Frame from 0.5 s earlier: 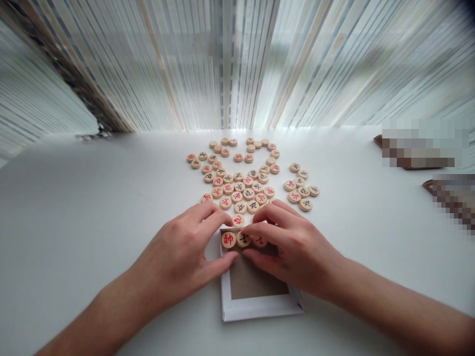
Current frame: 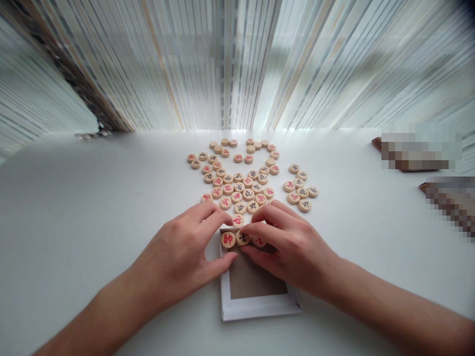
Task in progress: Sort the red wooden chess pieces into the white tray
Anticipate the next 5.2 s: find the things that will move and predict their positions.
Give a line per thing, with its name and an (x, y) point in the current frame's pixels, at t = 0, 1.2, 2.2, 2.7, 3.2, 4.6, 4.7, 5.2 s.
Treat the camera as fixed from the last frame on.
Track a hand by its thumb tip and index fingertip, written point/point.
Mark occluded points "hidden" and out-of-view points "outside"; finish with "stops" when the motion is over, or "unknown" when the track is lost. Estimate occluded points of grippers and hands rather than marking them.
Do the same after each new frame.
wooden chess piece with black 象 character: (253, 174) (253, 174) (253, 174) (253, 174) (253, 174) (253, 168) (252, 169) (254, 199)
left hand: (226, 245)/(233, 228) (226, 247)/(231, 230) (228, 245)/(230, 228) (229, 246)/(230, 227) (228, 245)/(230, 226) (209, 199)/(202, 213) (210, 199)/(203, 213) (223, 200)/(221, 200)
right hand: (247, 239)/(244, 239) (262, 253)/(259, 239) (266, 241)/(270, 239) (273, 239)/(275, 240) (273, 241)/(273, 241) (255, 178)/(244, 177) (255, 177)/(246, 177) (257, 198)/(247, 189)

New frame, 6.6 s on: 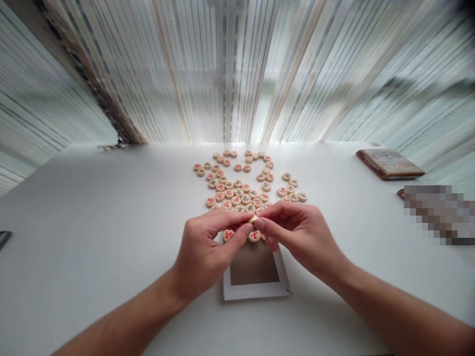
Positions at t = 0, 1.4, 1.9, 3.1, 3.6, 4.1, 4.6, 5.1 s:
wooden chess piece with black 象 character: (254, 221) (257, 223) (261, 226) (263, 231) (258, 223) (255, 220) (257, 222) (261, 231)
left hand: (253, 227)/(259, 218) (259, 234)/(262, 212) (258, 236)/(261, 216) (261, 244)/(269, 223) (249, 229)/(255, 219) (253, 227)/(254, 212) (256, 230)/(260, 216) (259, 241)/(265, 223)
right hand: (250, 232)/(257, 227) (255, 238)/(246, 218) (254, 246)/(253, 225) (254, 246)/(258, 239) (258, 228)/(252, 222) (257, 229)/(250, 211) (259, 222)/(258, 237) (249, 243)/(263, 241)

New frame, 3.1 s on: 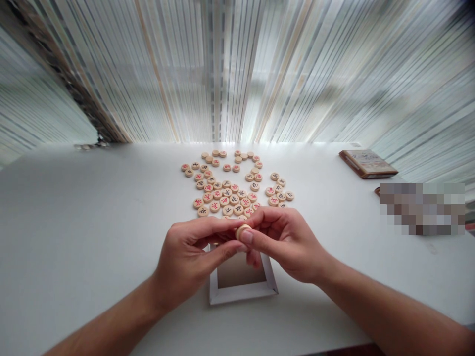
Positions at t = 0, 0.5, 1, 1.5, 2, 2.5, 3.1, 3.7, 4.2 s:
wooden chess piece with black 象 character: (243, 232) (241, 224) (238, 221) (240, 223) (244, 232) (244, 234) (241, 227) stops
left hand: (246, 245)/(252, 224) (234, 231)/(239, 220) (238, 229)/(238, 213) (240, 231)/(244, 217) (244, 242)/(250, 224) (247, 245)/(252, 227) (244, 238)/(245, 219) (237, 230)/(247, 221) (238, 222)/(243, 223)
right hand: (236, 248)/(242, 240) (243, 229)/(235, 223) (241, 230)/(234, 212) (242, 223)/(242, 238) (232, 245)/(248, 242) (238, 244)/(251, 243) (241, 254)/(242, 228) (238, 238)/(238, 225) (240, 235)/(238, 223)

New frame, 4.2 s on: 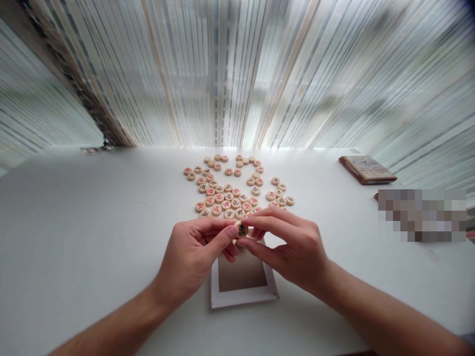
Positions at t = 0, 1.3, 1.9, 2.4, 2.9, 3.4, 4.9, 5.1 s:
wooden chess piece with black 象 character: (240, 229) (256, 238) stops
left hand: (240, 226)/(245, 227) (222, 216)/(226, 211) (221, 213)/(222, 209) (221, 213)/(224, 210) (216, 208)/(219, 205) (205, 198)/(206, 199) (211, 214)/(212, 207) (208, 210)/(211, 206)
right hand: (242, 239)/(241, 227) (260, 242)/(260, 242) (260, 247)/(260, 238) (261, 245)/(259, 240) (262, 216)/(272, 218) (274, 187)/(277, 197) (270, 186)/(276, 201) (276, 184)/(278, 197)

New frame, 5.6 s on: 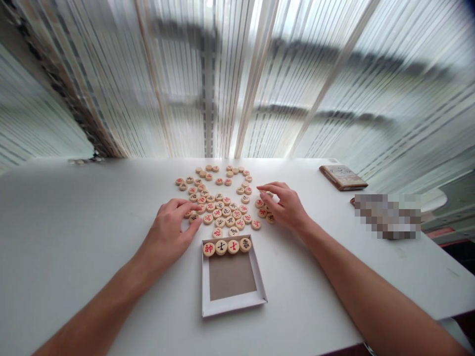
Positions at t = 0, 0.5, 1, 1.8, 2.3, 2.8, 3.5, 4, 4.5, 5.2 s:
wooden chess piece with red 相 character: (246, 172) (246, 172) (246, 174) (235, 208) (230, 229) (228, 231) (228, 230) (228, 228) (235, 232) (229, 233)
left hand: (201, 216)/(202, 211) (192, 209)/(194, 205) (185, 205)/(187, 198) (209, 217)/(212, 211) (229, 234)/(229, 225) (228, 237)/(231, 229) (230, 235)/(231, 224) (233, 238)/(233, 223) (230, 242)/(241, 228) (230, 242)/(235, 224)
right hand: (263, 193)/(257, 190) (260, 191)/(255, 188) (245, 168)/(248, 164) (234, 214)/(230, 205) (230, 242)/(231, 227) (228, 245)/(230, 231) (230, 230)/(228, 224) (228, 238)/(225, 224) (227, 247)/(229, 237) (229, 236)/(223, 238)

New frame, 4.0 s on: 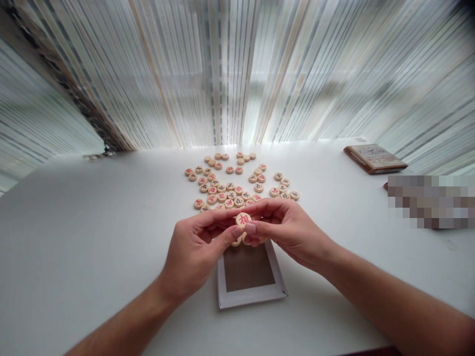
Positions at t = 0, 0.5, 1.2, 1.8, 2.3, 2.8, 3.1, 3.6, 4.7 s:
wooden chess piece with red 相 character: (243, 221) (250, 225) (244, 226) (248, 231) (251, 232) (249, 232) (248, 231) (246, 228) (245, 221)
left hand: (247, 230)/(247, 214) (244, 234)/(257, 220) (244, 234)/(249, 215) (249, 245)/(262, 231) (245, 242)/(255, 228) (244, 243)/(255, 224) (242, 241)/(254, 223) (242, 239)/(251, 217) (242, 230)/(242, 216)
right hand: (243, 231)/(238, 215) (242, 241)/(243, 229) (244, 229)/(236, 230) (243, 246)/(249, 241) (245, 247)/(246, 239) (247, 242)/(247, 242) (248, 250)/(235, 232) (249, 230)/(233, 219) (248, 228)/(237, 211)

